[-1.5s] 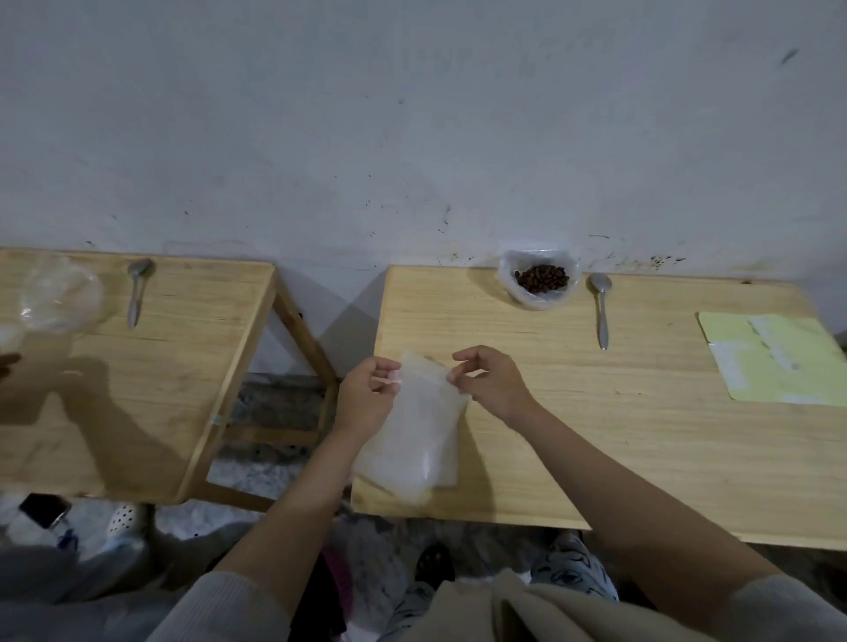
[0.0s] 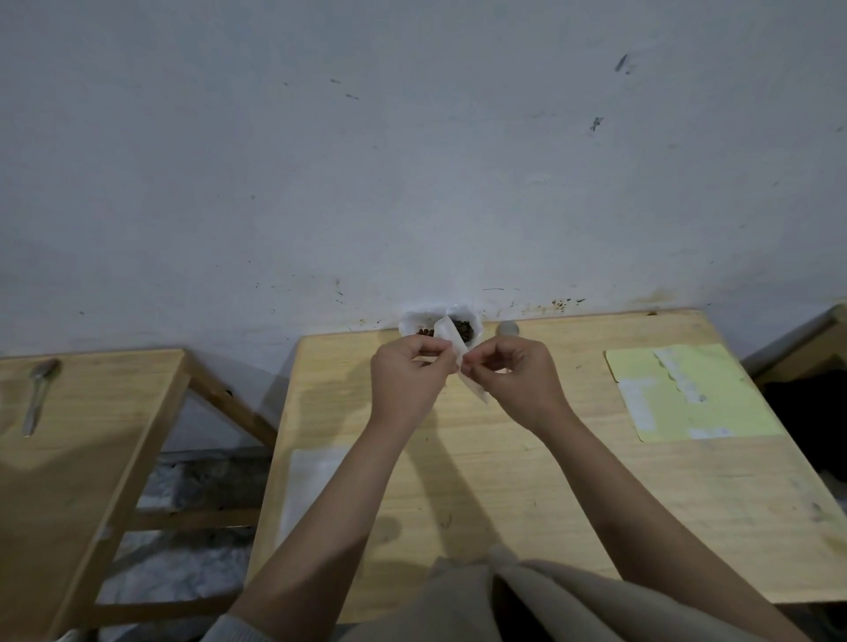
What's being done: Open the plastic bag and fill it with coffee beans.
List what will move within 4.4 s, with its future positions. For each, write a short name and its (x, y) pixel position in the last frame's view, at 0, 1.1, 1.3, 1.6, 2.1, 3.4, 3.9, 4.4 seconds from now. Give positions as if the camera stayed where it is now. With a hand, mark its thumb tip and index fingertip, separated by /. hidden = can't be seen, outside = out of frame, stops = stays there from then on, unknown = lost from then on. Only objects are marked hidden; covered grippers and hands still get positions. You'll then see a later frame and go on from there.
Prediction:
clear zip plastic bag: (458, 360) (467, 366) (463, 353) (462, 361) (453, 370) (442, 387) (437, 388) (423, 378)
metal spoon: (508, 336) (508, 336) (508, 336) (508, 336) (508, 336) (510, 347) (523, 339) (496, 312)
left hand: (451, 353)/(454, 349) (453, 361)/(463, 356) (486, 380)/(462, 324) (478, 409)/(430, 325) (464, 405)/(422, 340) (476, 398)/(421, 358) (468, 397)/(415, 360) (453, 386)/(395, 345)
right hand: (464, 366)/(465, 361) (480, 357)/(468, 348) (474, 357)/(477, 344) (474, 360)/(484, 347) (475, 363)/(495, 353) (505, 378)/(517, 380) (539, 354)/(535, 360) (512, 308)/(510, 307)

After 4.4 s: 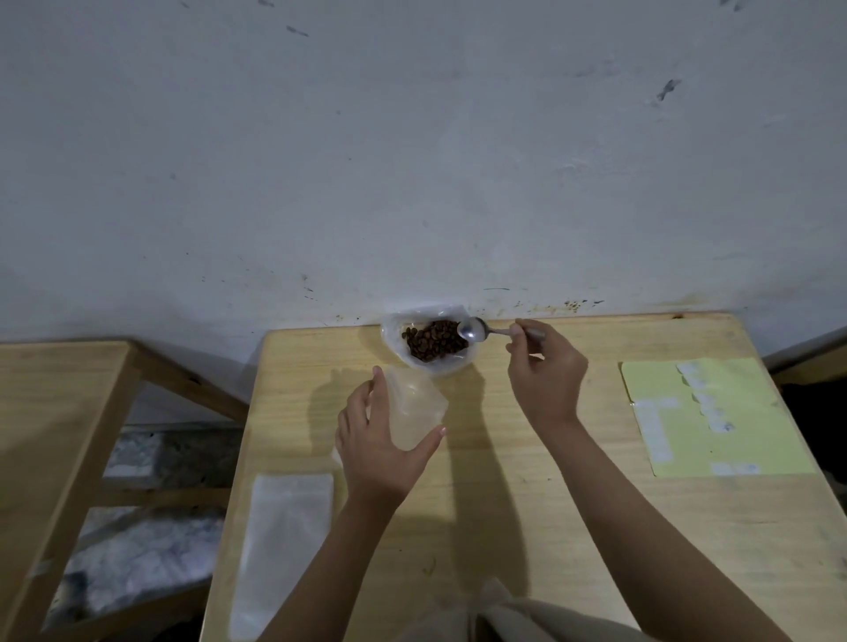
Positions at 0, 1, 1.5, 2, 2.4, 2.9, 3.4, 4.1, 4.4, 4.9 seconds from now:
clear zip plastic bag: (406, 412) (409, 398) (411, 395) (408, 398) (408, 396) (408, 390) (410, 393) (413, 392) stops
metal spoon: (500, 331) (496, 339) (476, 324) (470, 344) (486, 341) (486, 339) (469, 342) (488, 342) (486, 346) (480, 338)
left hand: (443, 424)/(374, 367) (443, 412)/(394, 350) (444, 411)/(394, 352) (443, 410)/(394, 356) (442, 411)/(392, 355) (443, 406)/(395, 346) (443, 406)/(394, 352) (444, 406)/(397, 347) (452, 403)/(402, 344) (447, 398)/(392, 345)
right hand: (521, 327)/(517, 325) (529, 333)/(522, 338) (499, 330)/(493, 326) (491, 348)/(484, 349) (515, 343)/(508, 346) (519, 336)/(511, 337) (487, 346)/(476, 347) (517, 339)/(507, 341) (515, 336)/(506, 340) (508, 334)/(498, 338)

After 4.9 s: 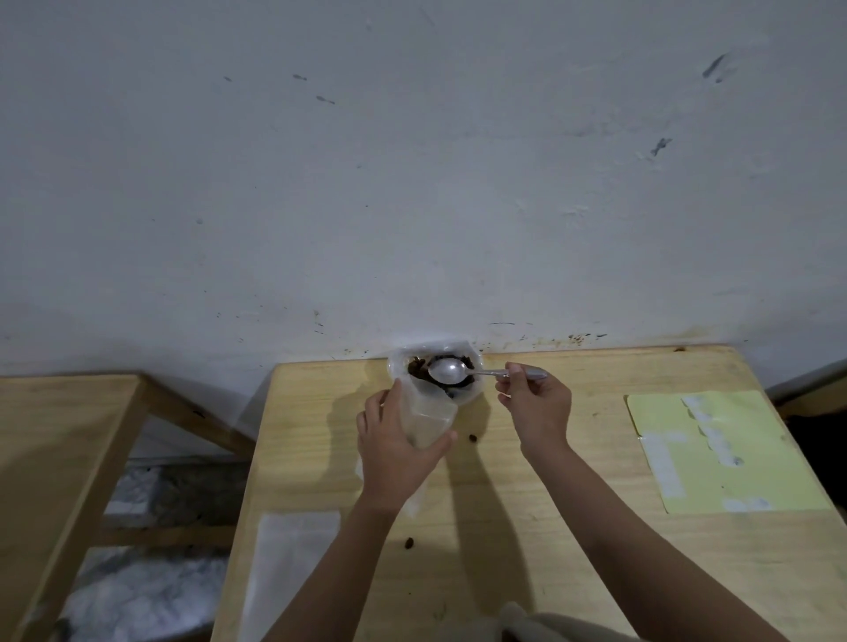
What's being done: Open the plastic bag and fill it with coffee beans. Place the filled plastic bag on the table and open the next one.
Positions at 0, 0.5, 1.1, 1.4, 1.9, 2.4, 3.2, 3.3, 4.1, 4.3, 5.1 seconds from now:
clear zip plastic bag: (422, 421) (425, 418) (472, 474) (502, 519) (530, 563) (541, 585) (545, 550) (548, 557) (549, 559) (544, 568) (544, 568)
left hand: (456, 432)/(400, 378) (460, 430)/(400, 371) (436, 430)/(425, 406) (457, 451)/(440, 441) (478, 473)/(461, 465) (534, 518)/(497, 469) (503, 507)/(506, 513) (513, 519)/(505, 521) (512, 540)/(501, 510) (462, 513)/(453, 490) (290, 596)/(266, 554)
right hand: (515, 367)/(505, 371) (513, 382)/(528, 366) (505, 425)/(510, 432) (541, 446)/(544, 458) (546, 480)/(551, 490) (547, 511)/(546, 514) (584, 547)/(588, 549) (587, 553)/(591, 558) (587, 538)/(591, 523) (530, 503)/(530, 494) (327, 549)/(341, 532)

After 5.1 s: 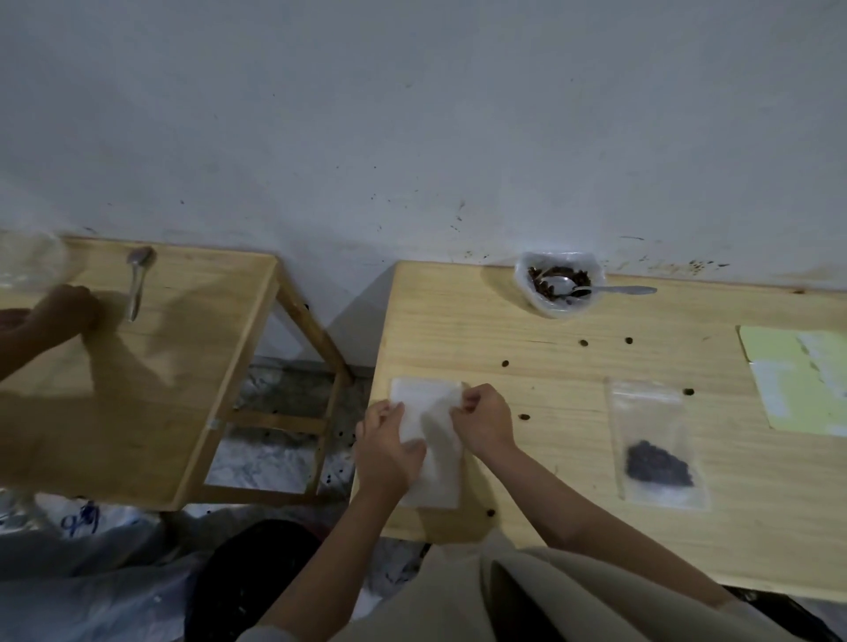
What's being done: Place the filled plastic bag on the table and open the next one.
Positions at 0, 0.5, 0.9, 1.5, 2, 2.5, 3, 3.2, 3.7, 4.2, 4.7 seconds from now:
clear zip plastic bag: (425, 442) (428, 439) (499, 398) (625, 369) (609, 393) (589, 397) (608, 366) (603, 351) (606, 335) (598, 338) (593, 331)
left hand: (422, 441)/(398, 409) (414, 416)/(400, 391) (467, 359)/(481, 337) (608, 340)/(611, 333) (604, 359)/(612, 338) (585, 362)/(594, 349) (591, 365)/(611, 371) (588, 347)/(605, 343) (609, 390)/(565, 295) (574, 371)/(558, 304) (615, 370)/(561, 295)
right hand: (455, 409)/(465, 400) (459, 395)/(458, 396) (541, 348)/(541, 357) (613, 351)/(623, 364) (623, 365)/(615, 362) (611, 363)/(595, 355) (629, 344)/(613, 334) (627, 342)/(602, 339) (613, 331)/(628, 322) (614, 348)/(636, 333) (599, 328)/(602, 319)

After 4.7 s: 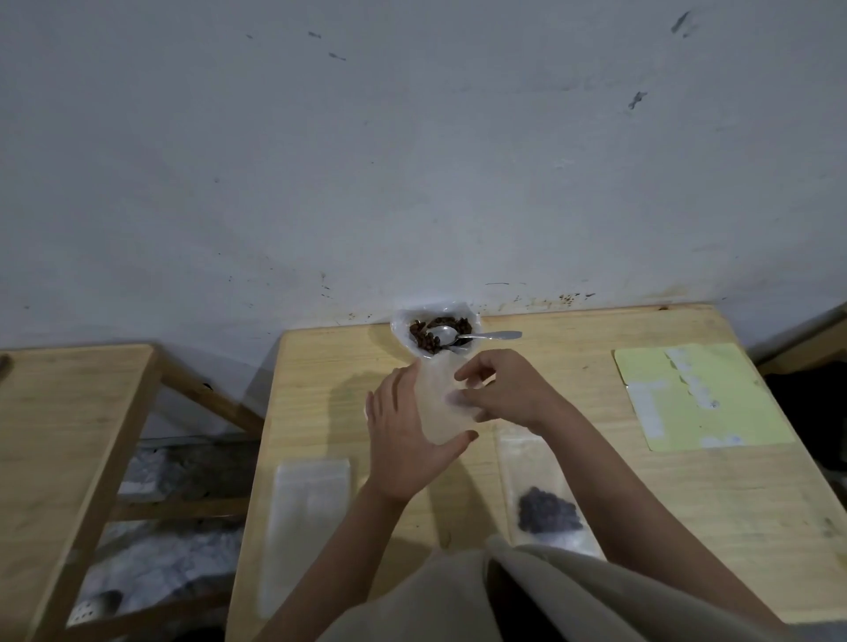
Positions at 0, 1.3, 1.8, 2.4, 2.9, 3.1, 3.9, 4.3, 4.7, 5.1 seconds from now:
clear zip plastic bag: (443, 398) (443, 374) (414, 372) (417, 380) (425, 382) (421, 380) (413, 377) stops
metal spoon: (478, 336) (493, 337) (501, 328) (491, 323) (481, 347) (488, 344) (484, 329) (470, 331) (474, 344) (480, 334)
left hand: (475, 433)/(417, 361) (473, 396)/(429, 339) (447, 395)/(392, 330) (448, 406)/(396, 341) (457, 409)/(413, 341) (451, 405)/(405, 339) (443, 399)/(395, 338) stops
right hand: (449, 394)/(456, 381) (521, 337)/(506, 337) (531, 324)/(515, 325) (517, 320)/(506, 316) (502, 345)/(490, 344) (514, 343)/(500, 344) (515, 323)/(500, 323) (491, 330)/(478, 327) (495, 344)/(483, 343) (509, 334)/(494, 334)

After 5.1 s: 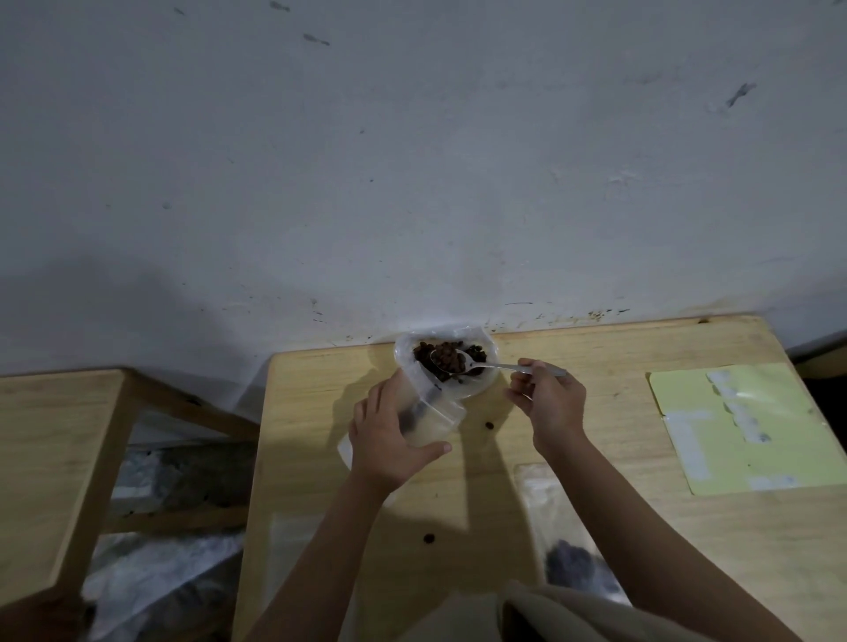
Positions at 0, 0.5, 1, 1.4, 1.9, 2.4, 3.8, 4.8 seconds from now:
clear zip plastic bag: (418, 413) (426, 424) (421, 418) (430, 413) (455, 446) (479, 536) (611, 600) (576, 541)
metal spoon: (500, 365) (524, 376) (487, 371) stops
left hand: (452, 444)/(400, 370) (459, 449)/(403, 371) (462, 438)/(386, 360) (473, 434)/(393, 361) (426, 415)/(393, 378) (434, 447)/(435, 461) (575, 495)/(581, 501) (552, 529)/(520, 497)
right hand: (534, 366)/(518, 367) (568, 372)/(547, 372) (515, 366)/(503, 366) (520, 364)/(529, 349) (494, 398)/(494, 410) (502, 456)/(504, 458) (599, 508)/(608, 514) (591, 525)/(600, 502)

